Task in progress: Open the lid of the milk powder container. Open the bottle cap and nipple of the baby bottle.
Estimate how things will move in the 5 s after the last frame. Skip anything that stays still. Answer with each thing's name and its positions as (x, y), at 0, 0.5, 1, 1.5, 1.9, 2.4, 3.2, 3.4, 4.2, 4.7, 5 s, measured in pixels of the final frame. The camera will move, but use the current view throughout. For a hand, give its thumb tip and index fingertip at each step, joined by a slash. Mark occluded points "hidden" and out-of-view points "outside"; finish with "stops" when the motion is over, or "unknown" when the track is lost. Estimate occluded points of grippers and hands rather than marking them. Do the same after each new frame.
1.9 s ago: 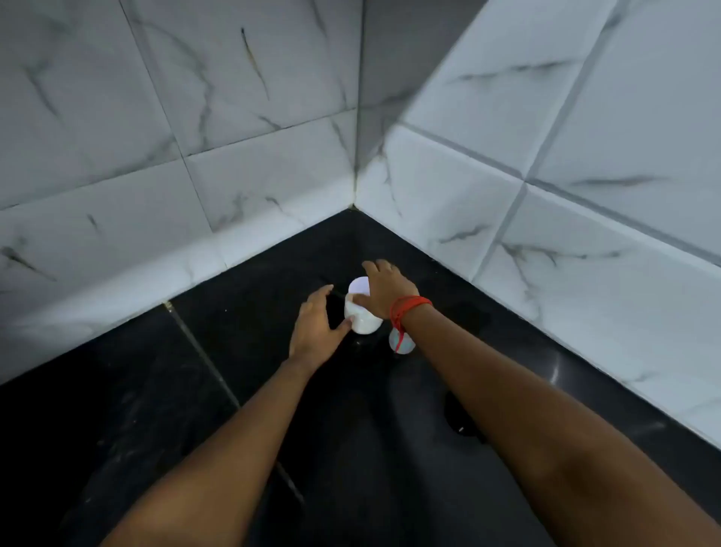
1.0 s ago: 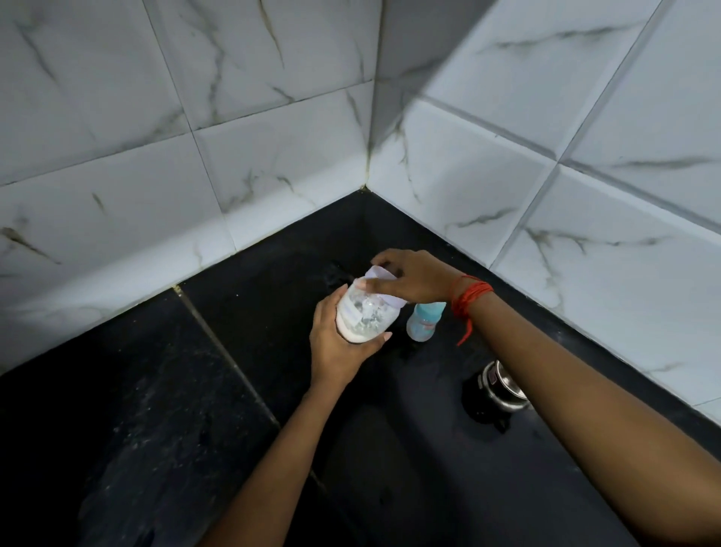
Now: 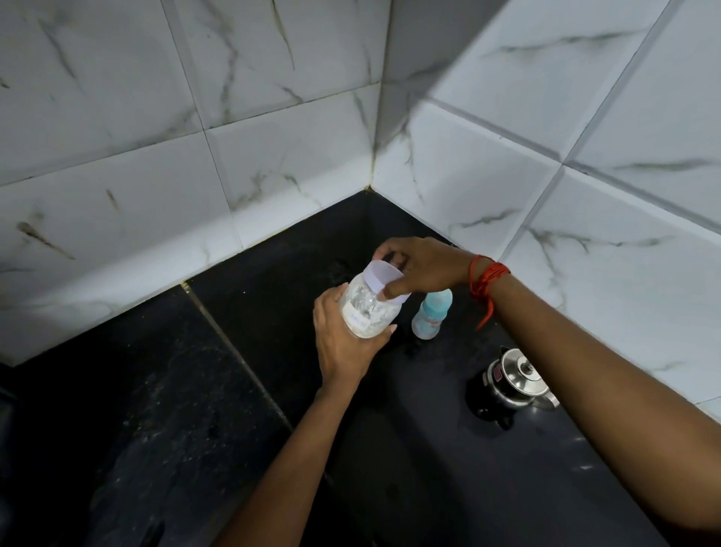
clear jar of milk powder: (370, 309) (355, 324) stops
lavender round lid: (384, 280) (382, 258) (366, 290) (376, 293) stops
clear baby bottle: (427, 324) (427, 324) (427, 324) (427, 324) (414, 349) (425, 367) (406, 348) (414, 352) (428, 384) (426, 373) (429, 371)
translucent dome cap: (439, 297) (439, 297) (439, 297) (434, 296) (447, 318) (458, 329) (448, 318) (462, 325) stops
nipple with turquoise ring: (435, 308) (435, 308) (435, 308) (435, 308) (433, 326) (435, 347) (416, 324) (421, 320) (443, 350) (450, 350) (448, 345)
left hand: (395, 330)/(346, 290) (384, 349)/(342, 315) (381, 345)/(334, 310) (359, 384)/(345, 359) (438, 375)/(399, 315) (443, 384)/(436, 353) (425, 361)/(409, 330) (435, 361)/(416, 337) (444, 399)/(425, 367) (447, 389)/(428, 358) (445, 390)/(427, 360)
right hand: (379, 293)/(376, 266) (387, 278)/(380, 241) (368, 307)/(364, 271) (420, 316)/(430, 291) (435, 339)/(432, 316) (448, 350)/(429, 322) (434, 330)/(447, 316) (454, 303)/(446, 293) (439, 373)/(433, 339) (444, 371)/(442, 316) (447, 358)/(446, 333)

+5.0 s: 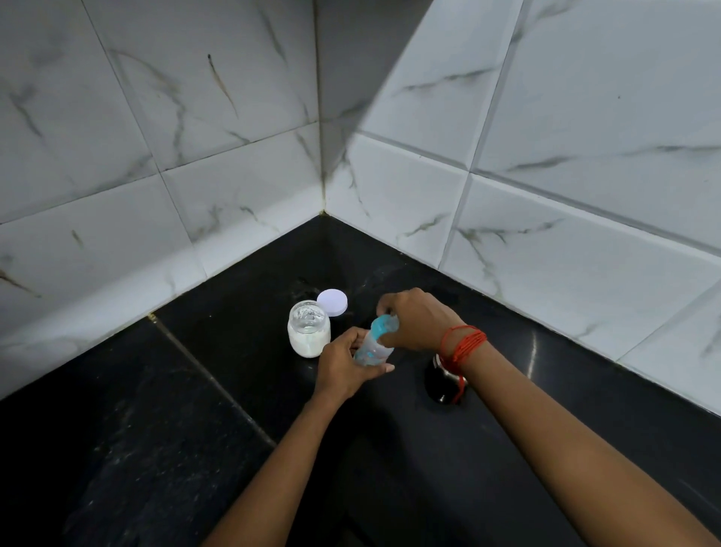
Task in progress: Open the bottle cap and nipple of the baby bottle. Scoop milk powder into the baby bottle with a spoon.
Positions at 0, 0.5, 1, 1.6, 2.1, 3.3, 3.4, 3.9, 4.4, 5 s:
clear jar of milk powder: (309, 329) (309, 329) (309, 329) (309, 329) (316, 324) (322, 315) (321, 314) (314, 308) (319, 295) (329, 293)
nipple with turquoise ring: (384, 326) (380, 311) (370, 321) hidden hidden hidden hidden (370, 320) stops
pale green scoop: (309, 328) (309, 328) (309, 328) (309, 328) hidden hidden hidden (322, 295) (332, 302) (335, 305)
left hand: (392, 370)/(375, 346) (385, 381)/(371, 354) (384, 382)/(369, 351) (313, 359)/(280, 321) (329, 342)/(305, 304) (340, 327)/(312, 303) (339, 326)/(311, 301) (334, 328)/(296, 293) (335, 316)/(303, 274) (345, 314)/(313, 272)
right hand: (383, 336)/(383, 317) (378, 321)/(377, 299) (369, 329)/(371, 309) (332, 306)/(331, 298) (321, 323)/(321, 318) (346, 321)/(342, 321) (345, 323)/(343, 321) (345, 294)/(346, 294) (353, 301)/(350, 302) (358, 295)/(363, 299)

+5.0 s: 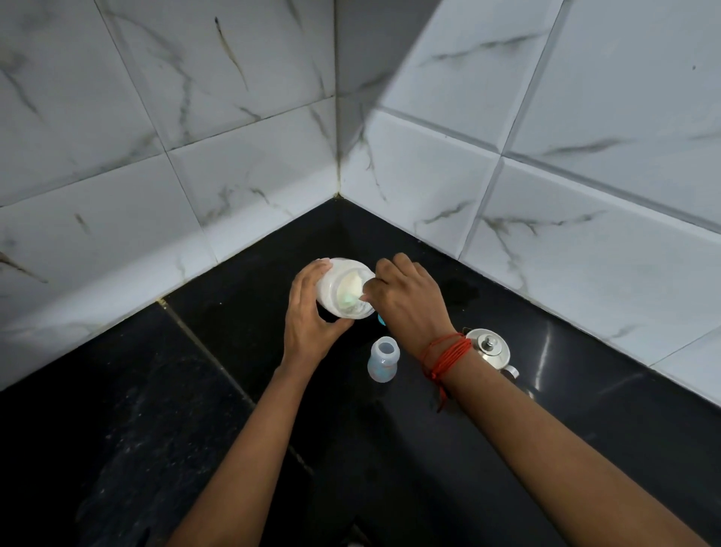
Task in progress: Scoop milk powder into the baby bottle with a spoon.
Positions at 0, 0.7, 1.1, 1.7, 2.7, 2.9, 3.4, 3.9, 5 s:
clear jar of milk powder: (345, 289) (341, 296) (337, 303) (323, 328) stops
clear baby bottle: (383, 360) (383, 360) (383, 360) (383, 360) (390, 364) (388, 362) (393, 354) (394, 345) (389, 339)
pale green scoop: (350, 299) (352, 299) (353, 292) (376, 298) (408, 342) (409, 344) (413, 334) (407, 322) (406, 317)
left hand: (361, 311)/(327, 265) (356, 321)/(323, 275) (359, 326)/(320, 285) (346, 346)/(309, 315) (393, 377)/(388, 344) (397, 374)/(386, 341) (401, 363)/(384, 333) (403, 354)/(385, 324) (399, 351)/(380, 323)
right hand: (376, 292)/(381, 297) (363, 291)/(368, 299) (381, 287)/(379, 294) (406, 310)/(401, 307) (437, 356)/(433, 353) (436, 355)/(432, 353) (440, 348)/(438, 341) (432, 336)/(431, 329) (427, 318)/(424, 320)

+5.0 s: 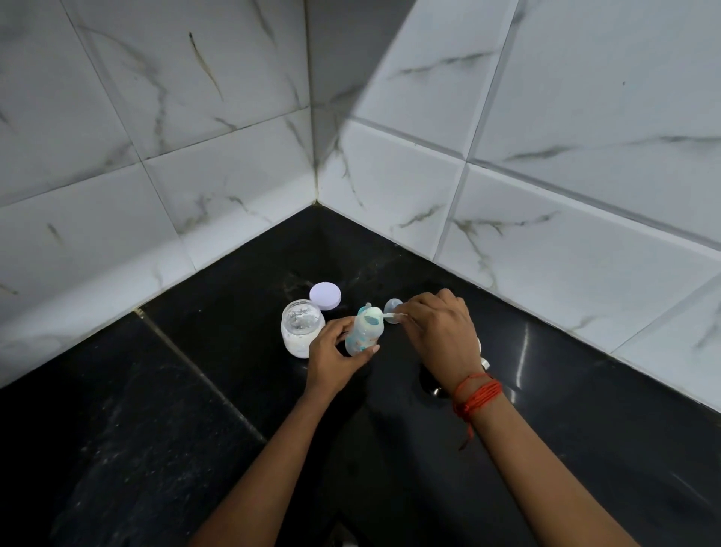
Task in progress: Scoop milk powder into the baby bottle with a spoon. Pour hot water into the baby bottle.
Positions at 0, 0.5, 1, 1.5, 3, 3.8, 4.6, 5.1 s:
clear baby bottle: (364, 334) (366, 335) (356, 348) (361, 345) (397, 343) (391, 341) (384, 338) (390, 334)
pale green scoop: (382, 315) (385, 313) (320, 306) (305, 318) stops
small steel kettle: (460, 345) (460, 345) (460, 345) (460, 345) (467, 328) (444, 318) stops
left hand: (376, 348)/(357, 322) (377, 350)/(361, 325) (372, 366)/(356, 351) (374, 363)/(363, 339) (404, 360)/(392, 337) (404, 358)/(388, 332) (396, 355)/(379, 330) (402, 349)/(385, 326)
right hand: (399, 314)/(398, 315) (407, 318)/(402, 317) (341, 303)/(335, 301) (364, 292)/(362, 295) (482, 320)/(502, 343) (443, 290)/(469, 309) stops

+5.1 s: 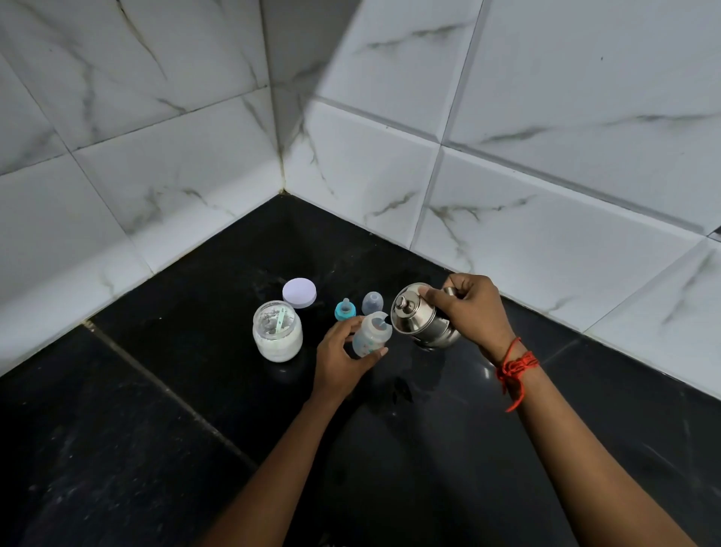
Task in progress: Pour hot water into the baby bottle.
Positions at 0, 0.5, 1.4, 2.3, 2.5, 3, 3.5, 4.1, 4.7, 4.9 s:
small steel kettle: (426, 316) (430, 314) (451, 288) (455, 274) (455, 274) (457, 275) (458, 276) (453, 275) (464, 261) (465, 260)
left hand: (384, 348)/(365, 324) (383, 350)/(364, 324) (383, 361)/(366, 333) stops
right hand: (423, 288)/(451, 308) (429, 286)/(456, 304) (447, 253)/(490, 276) (451, 235)/(493, 257) (452, 236)/(493, 258) (454, 236)/(495, 258) (452, 237)/(496, 259) (448, 235)/(492, 256) (461, 221)/(507, 244) (463, 220)/(511, 243)

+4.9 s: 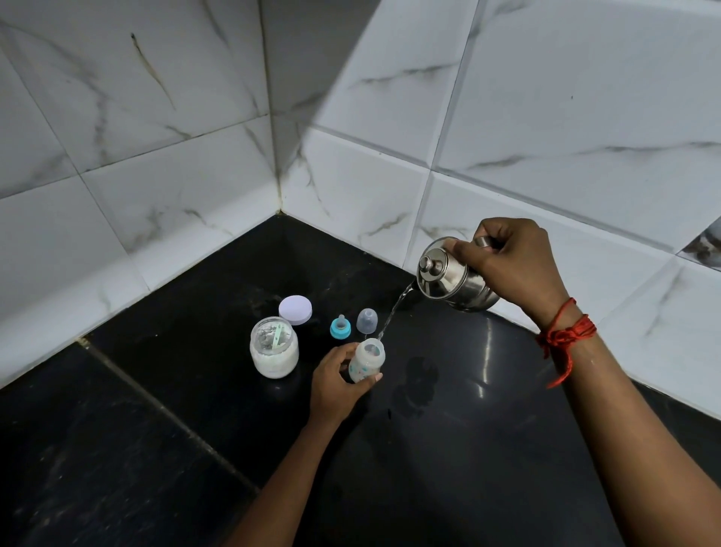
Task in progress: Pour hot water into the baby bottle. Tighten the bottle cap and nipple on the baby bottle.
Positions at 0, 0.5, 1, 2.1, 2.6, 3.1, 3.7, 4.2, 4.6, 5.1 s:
clear baby bottle: (366, 361) (369, 360) (371, 358) (382, 336) (378, 348) (371, 350) (376, 352) (359, 358) (353, 362) (353, 364)
nipple with turquoise ring: (340, 327) (340, 327) (340, 327) (340, 327) (340, 327) (340, 327) (340, 327) (340, 327) (340, 327) (340, 308)
small steel kettle: (455, 275) (460, 276) (457, 282) (447, 291) (429, 331) (454, 350) (471, 365) (466, 345) (466, 345) hidden
left hand: (379, 375)/(361, 349) (380, 374)/(364, 349) (382, 374)/(365, 348) (396, 351)/(373, 323) (391, 363)/(373, 339) (384, 366)/(369, 342) (386, 369)/(374, 344) (371, 372)/(357, 348) (361, 380)/(348, 354) (357, 387)/(345, 358)
right hand: (452, 239)/(496, 260) (454, 240)/(496, 260) (448, 248)/(486, 268) (440, 258)/(479, 277) (435, 302)/(461, 321) (471, 342)/(465, 344) (487, 360)/(483, 366) (461, 295)/(468, 297) (348, 327)/(335, 299) (345, 320)/(330, 291)

